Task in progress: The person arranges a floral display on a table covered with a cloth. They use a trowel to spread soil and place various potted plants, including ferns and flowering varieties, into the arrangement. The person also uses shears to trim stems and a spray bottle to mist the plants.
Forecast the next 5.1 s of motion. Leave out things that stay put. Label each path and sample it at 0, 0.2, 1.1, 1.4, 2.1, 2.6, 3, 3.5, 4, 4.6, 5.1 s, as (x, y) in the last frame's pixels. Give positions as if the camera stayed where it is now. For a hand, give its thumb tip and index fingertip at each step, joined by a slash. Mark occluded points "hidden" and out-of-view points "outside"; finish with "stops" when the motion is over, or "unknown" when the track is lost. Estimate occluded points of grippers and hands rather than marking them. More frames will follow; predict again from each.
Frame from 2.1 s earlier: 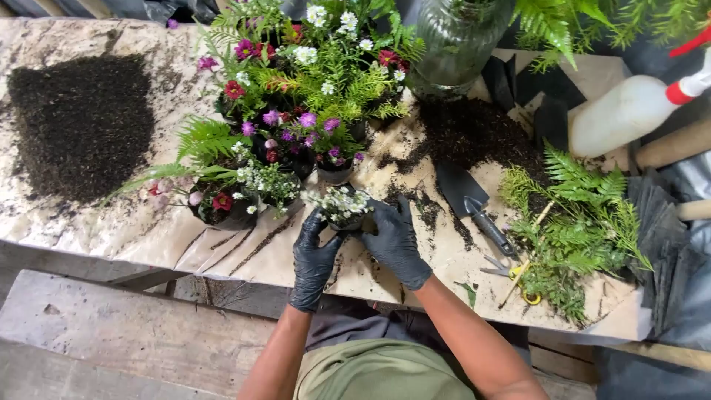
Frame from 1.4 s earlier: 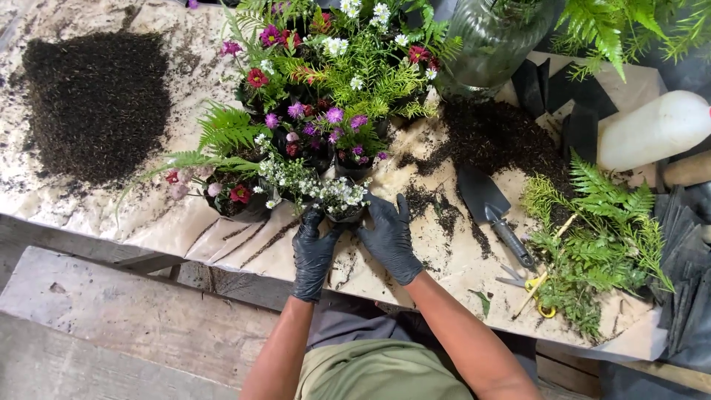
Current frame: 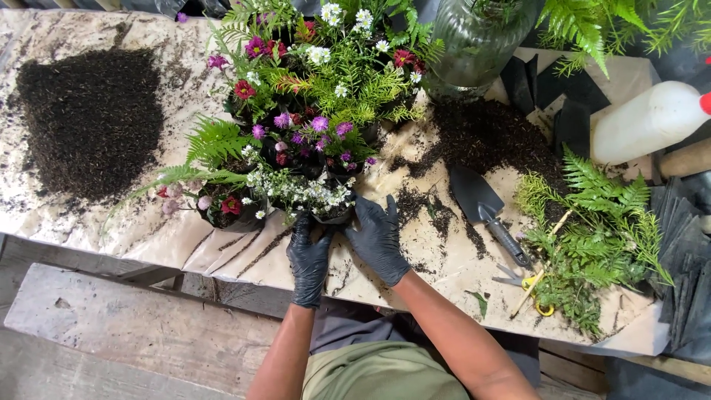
small black pot of white flowers: (331, 204) (336, 207) (371, 214) (373, 211) (365, 212) (335, 206) (334, 211) (346, 212) stops
bunch of green fern cuttings: (592, 236) (592, 236) (592, 236) (592, 236) (592, 236) (592, 236) (592, 236) (604, 232) (619, 236) (652, 236) (685, 232)
left hand: (336, 226)/(318, 215) (340, 226)/(320, 215) (391, 235)/(356, 203) (399, 233)/(362, 201) (384, 229)/(352, 209) (352, 223)/(324, 206) (342, 236)/(310, 216) (373, 269)/(361, 251) (381, 269)/(374, 249) (383, 270)/(379, 249) (386, 270)/(382, 248)
right hand: (342, 225)/(350, 203) (350, 228)/(356, 200) (518, 270)/(517, 249) outside outside (463, 287)/(462, 262) (546, 294)/(561, 280) (547, 276)/(558, 279) (551, 275)/(574, 269) (642, 258)/(645, 273) (588, 272)/(591, 256)

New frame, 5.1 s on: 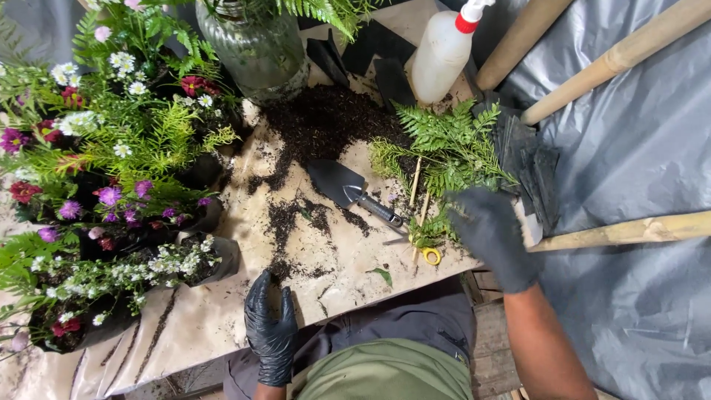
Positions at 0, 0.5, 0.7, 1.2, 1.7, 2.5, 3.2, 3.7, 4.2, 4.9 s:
yellow-green foliage sprig: (386, 157) (386, 157) (386, 157) (386, 157) (386, 157) (386, 157) (384, 155) (448, 121) stops
right hand: (447, 205)/(442, 191) (435, 234)/(430, 215) (445, 224)/(437, 210) (474, 169)/(469, 141) (432, 235)/(427, 218) (398, 202)/(408, 186) (415, 185)/(419, 186) (432, 159)/(430, 153) (448, 145)/(448, 144) (409, 211)/(432, 218)

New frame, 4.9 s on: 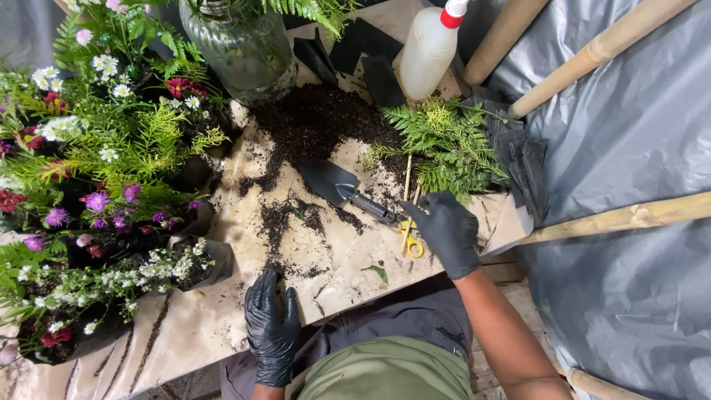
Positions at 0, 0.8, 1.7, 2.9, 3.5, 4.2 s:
black hand trowel: (342, 190) (342, 190) (342, 190) (342, 190) (342, 190) (344, 205)
yellow-handled scissors: (409, 233) (418, 225) (433, 223) stops
thin wooden stick: (408, 178) (408, 178) (428, 173) hidden (425, 168) (425, 168)
small yellow-green sprig: (379, 154) (379, 154) (379, 154) (382, 146) (484, 36) hidden
left hand: (287, 289)/(272, 272) (287, 289)/(271, 275) (288, 289)/(271, 273) (286, 258)/(274, 241) stops
right hand: (402, 206)/(426, 213) (421, 233)/(438, 227) (422, 188)/(433, 181) (397, 147)/(399, 150) (483, 62)/(490, 56) (367, 210)/(374, 186)

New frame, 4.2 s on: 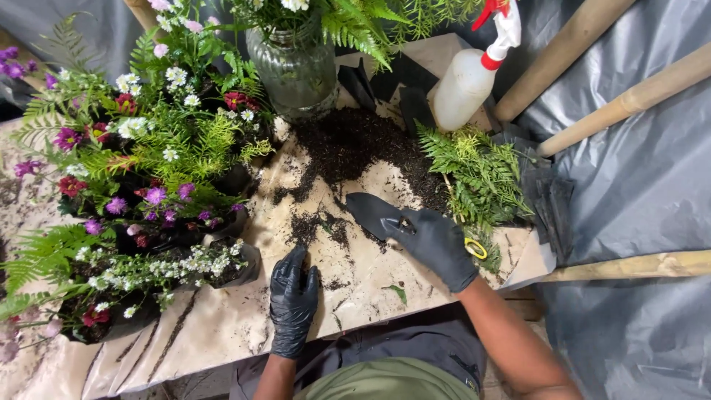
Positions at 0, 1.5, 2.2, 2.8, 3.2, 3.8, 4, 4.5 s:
black hand trowel: (383, 220) (394, 171) (378, 114) (364, 114) (352, 125) (322, 130) (320, 127) (351, 135)
left hand: (311, 268)/(302, 250) (311, 268)/(301, 251) (308, 266)/(299, 249) (308, 265)/(301, 249) (308, 265)/(301, 249) (308, 264)/(300, 247) (309, 264)/(301, 247) (309, 186)/(291, 172)
right hand: (392, 230)/(400, 207) (409, 178)/(410, 153) (397, 134)/(385, 108) (393, 130)/(384, 111) (387, 138)/(373, 119) (363, 140)/(348, 137) (356, 136)/(340, 118) (374, 144)/(360, 128)

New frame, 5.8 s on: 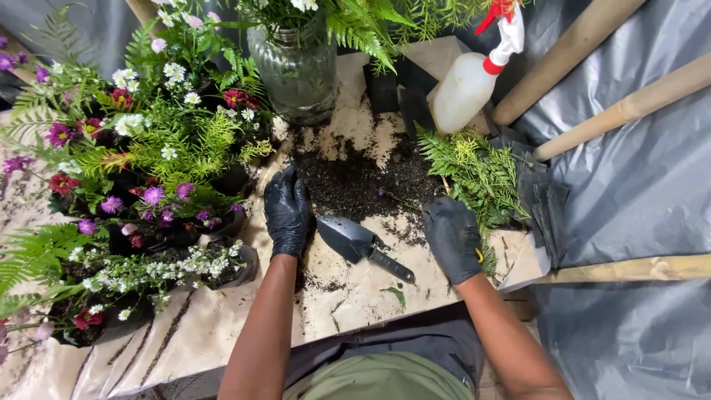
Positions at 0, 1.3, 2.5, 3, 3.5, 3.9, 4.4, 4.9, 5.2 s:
black hand trowel: (361, 246) (361, 246) (361, 246) (360, 243) (377, 230) (445, 207) (427, 185) (451, 193) (427, 196)
purple flower sprig: (398, 199) (401, 194) (451, 150) stops
right hand: (418, 218)/(425, 209) (447, 237)/(444, 234) (465, 220)/(473, 225) (393, 256)/(400, 238) (399, 253)/(403, 243) (458, 245)/(472, 223) (441, 226)/(450, 207) (458, 229)/(475, 209) (441, 234)/(454, 214)

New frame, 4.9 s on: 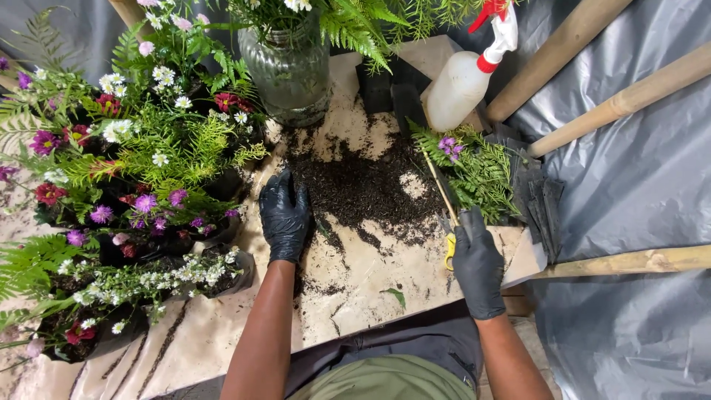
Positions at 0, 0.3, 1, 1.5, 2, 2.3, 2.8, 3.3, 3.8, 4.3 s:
black hand trowel: (447, 193) (423, 197) (410, 174) (386, 208) (386, 208) (386, 208) (386, 208) (386, 208) (386, 208) (394, 190)
small purple flower head: hidden hidden (381, 154) (381, 154) (374, 164) (449, 127) (470, 152) stops
right hand: (455, 229)/(471, 209) (438, 235)/(451, 214) (424, 207)/(433, 187) (406, 216)/(407, 202) (405, 180)/(408, 182) (458, 169)/(459, 171) (472, 183)/(487, 170) (422, 160)/(435, 142) (382, 167)/(391, 162) (413, 215)/(416, 188)

